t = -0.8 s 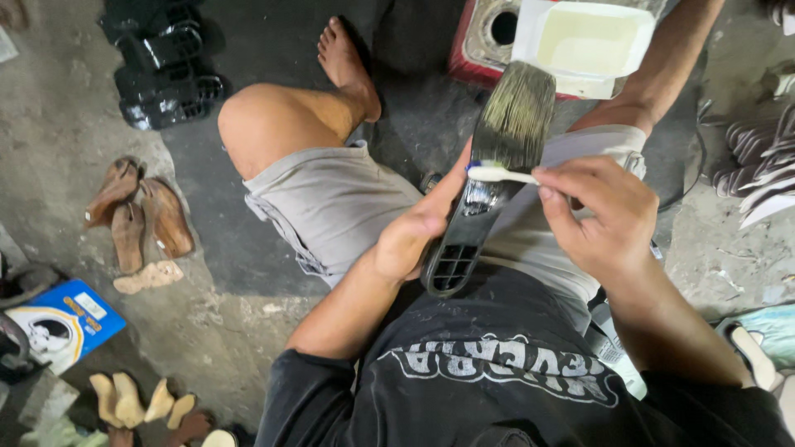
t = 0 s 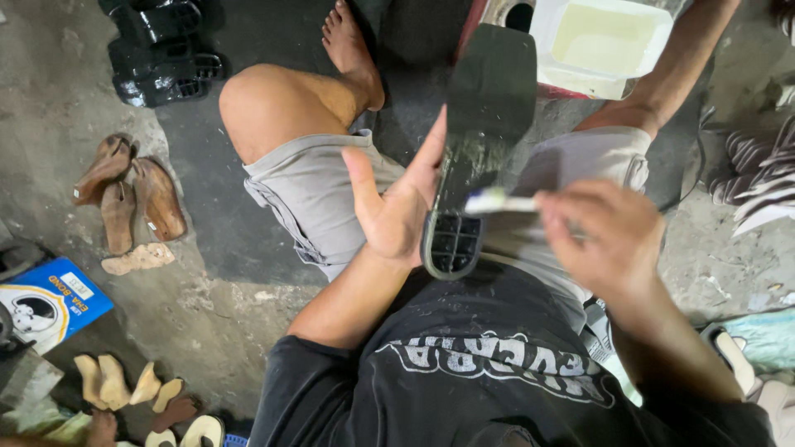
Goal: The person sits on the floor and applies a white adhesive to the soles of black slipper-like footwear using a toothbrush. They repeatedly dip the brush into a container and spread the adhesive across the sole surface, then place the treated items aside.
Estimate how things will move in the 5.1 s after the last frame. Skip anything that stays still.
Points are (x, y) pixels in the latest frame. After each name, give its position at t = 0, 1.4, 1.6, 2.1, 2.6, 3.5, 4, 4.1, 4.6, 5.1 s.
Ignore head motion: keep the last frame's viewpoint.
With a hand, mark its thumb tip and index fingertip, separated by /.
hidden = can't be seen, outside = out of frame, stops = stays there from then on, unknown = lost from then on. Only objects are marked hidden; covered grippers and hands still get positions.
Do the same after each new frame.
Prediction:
black shoe sole with grid heel: (478, 155) (444, 119) (444, 126) (427, 118) (379, 177) (399, 231) (420, 226) (417, 225) (425, 218) (436, 196)
white toothbrush: (528, 204) (647, 64) (634, 127) (553, 191) (555, 183) (523, 193) (507, 185) (498, 198) (520, 150) (524, 205)
left hand: (337, 149)/(466, 106) (446, 191)/(457, 141) (445, 190)/(461, 139) (449, 214)/(464, 154) (477, 232)/(485, 163) (483, 203)/(453, 165) (463, 185)/(450, 143) (476, 189)/(459, 170) (486, 197)/(465, 160) (493, 188)/(460, 156)
right hand: (548, 202)/(549, 192) (662, 84)/(661, 75) (645, 140)/(646, 128) (568, 187)/(571, 177) (565, 188)/(575, 182) (533, 190)/(539, 180) (518, 193)/(528, 191) (511, 201)/(520, 197) (534, 164)/(540, 160) (529, 199)/(537, 195)

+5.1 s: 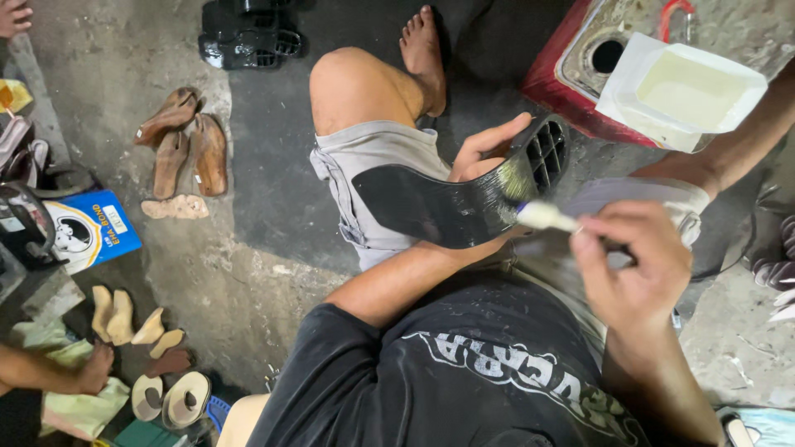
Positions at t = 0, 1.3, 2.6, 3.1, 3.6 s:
black shoe sole with grid heel: (470, 206) (287, 95) (276, 91) stops
white toothbrush: (571, 225) (673, 179) (612, 118) (564, 160) hidden
left hand: (544, 202)/(520, 163) (240, 120)/(260, 93) (356, 227)/(350, 230) (180, 204)/(152, 199) (168, 194)/(135, 207)
right hand: (578, 220)/(588, 217) (667, 199)/(681, 196) (581, 157)/(588, 149) (538, 154)/(547, 150) (570, 140)/(588, 140)

